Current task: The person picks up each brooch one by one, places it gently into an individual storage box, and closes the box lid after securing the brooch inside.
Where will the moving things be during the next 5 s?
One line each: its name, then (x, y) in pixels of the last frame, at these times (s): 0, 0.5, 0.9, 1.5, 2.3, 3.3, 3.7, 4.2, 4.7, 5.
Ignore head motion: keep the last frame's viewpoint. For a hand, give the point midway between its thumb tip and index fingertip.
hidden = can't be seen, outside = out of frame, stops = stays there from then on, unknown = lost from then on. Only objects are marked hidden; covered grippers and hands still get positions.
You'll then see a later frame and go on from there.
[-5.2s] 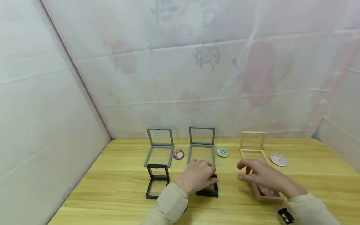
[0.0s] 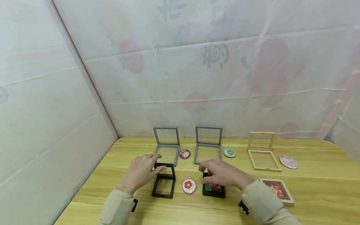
small black hinged display box: (164, 185) (164, 185) (164, 185) (164, 185) (166, 183) (171, 181) stops
left hand: (165, 165) (163, 166) (165, 168) (162, 175) (163, 180) (169, 178) stops
right hand: (202, 180) (199, 179) (197, 181) (196, 183) (195, 183) (192, 184) (192, 189) (190, 191) stops

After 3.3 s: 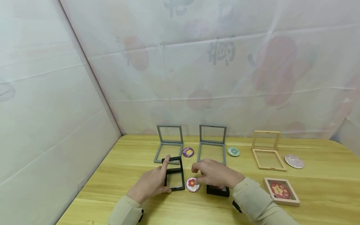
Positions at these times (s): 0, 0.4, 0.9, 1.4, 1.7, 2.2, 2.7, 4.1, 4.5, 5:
white round brooch with red flower: (193, 184) (193, 184) (193, 184) (193, 185) (192, 185) (192, 184) (191, 181) (185, 180) (183, 180) (181, 180)
right hand: (196, 182) (195, 187) (194, 189) (192, 191) (193, 190) (193, 187) (193, 184) (186, 184) (185, 184) (183, 184)

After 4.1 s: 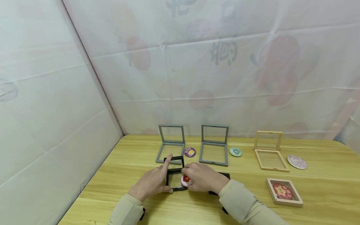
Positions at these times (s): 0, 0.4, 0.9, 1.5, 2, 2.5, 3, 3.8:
white round brooch with red flower: (187, 181) (185, 180) (183, 180) (182, 180) (181, 180) (179, 180) (177, 181) hidden
right hand: (188, 184) (187, 185) (185, 185) (184, 185) (182, 185) (180, 185) (179, 185) unknown

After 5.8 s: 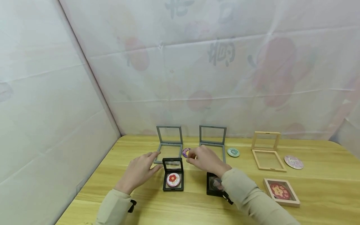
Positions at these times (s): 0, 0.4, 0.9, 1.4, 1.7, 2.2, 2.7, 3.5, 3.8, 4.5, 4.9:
left hand: (163, 161) (163, 161) (164, 160) (165, 161) (167, 162) (167, 162) (168, 163) (169, 167) (169, 169) (169, 172) (169, 173)
right hand: (189, 163) (186, 161) (183, 159) (181, 160) (182, 163) (181, 163) (181, 166) (182, 170) (182, 171) (181, 174) (181, 174)

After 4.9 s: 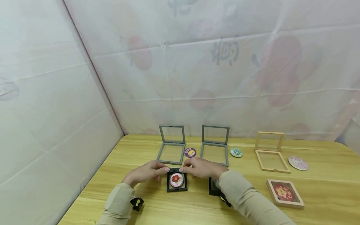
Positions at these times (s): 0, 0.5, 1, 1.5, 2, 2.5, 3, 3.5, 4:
left hand: (172, 172) (172, 174) (172, 175) (172, 177) (172, 178) (172, 178) (172, 181) (173, 184) (173, 186)
right hand: (183, 174) (183, 175) (183, 176) (183, 178) (184, 179) (184, 181) (185, 183) (184, 184) (185, 186)

